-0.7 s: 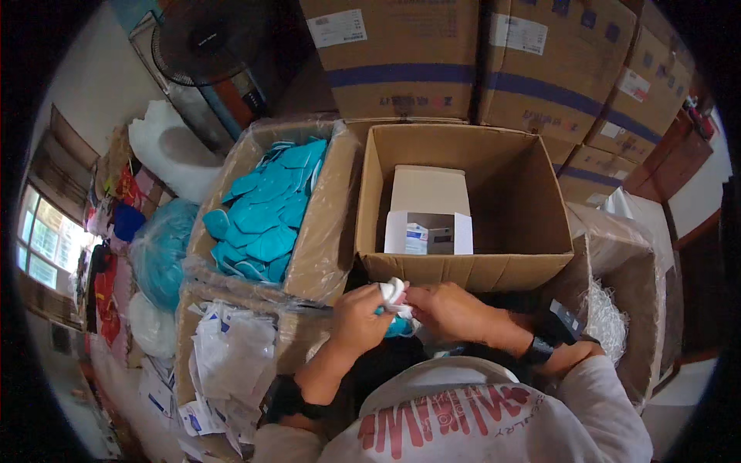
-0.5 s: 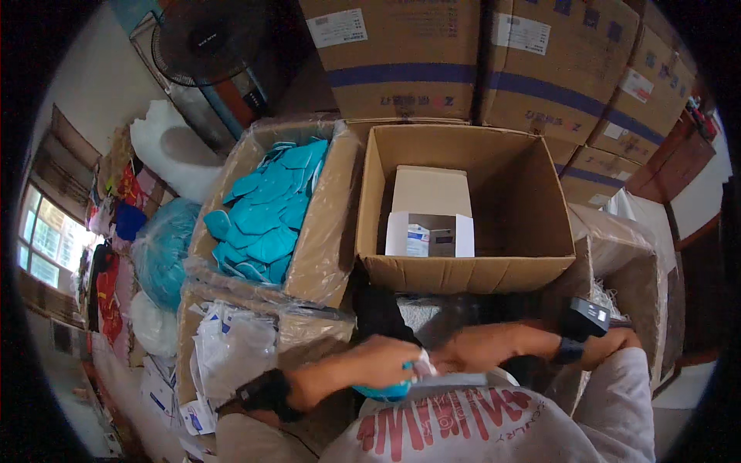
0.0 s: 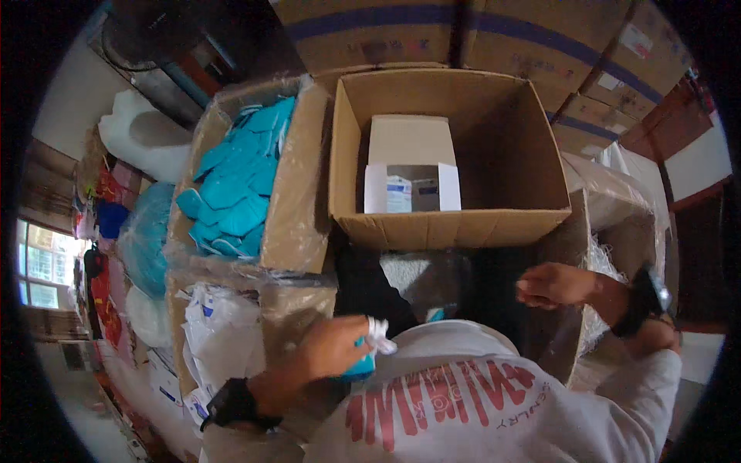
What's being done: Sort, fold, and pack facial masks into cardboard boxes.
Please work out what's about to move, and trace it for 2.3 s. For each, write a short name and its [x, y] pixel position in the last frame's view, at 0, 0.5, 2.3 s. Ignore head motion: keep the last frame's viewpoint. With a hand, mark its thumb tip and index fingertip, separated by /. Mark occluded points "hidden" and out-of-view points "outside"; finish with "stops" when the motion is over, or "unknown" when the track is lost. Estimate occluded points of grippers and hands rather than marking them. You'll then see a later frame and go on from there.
stack of teal face masks with white straps: [358, 360] [353, 317] [328, 223]
left hand: [376, 347]/[378, 335] [384, 252]/[375, 266] [250, 172]/[282, 182]
right hand: [521, 289]/[526, 304] [434, 259]/[428, 249] [355, 201]/[357, 203]

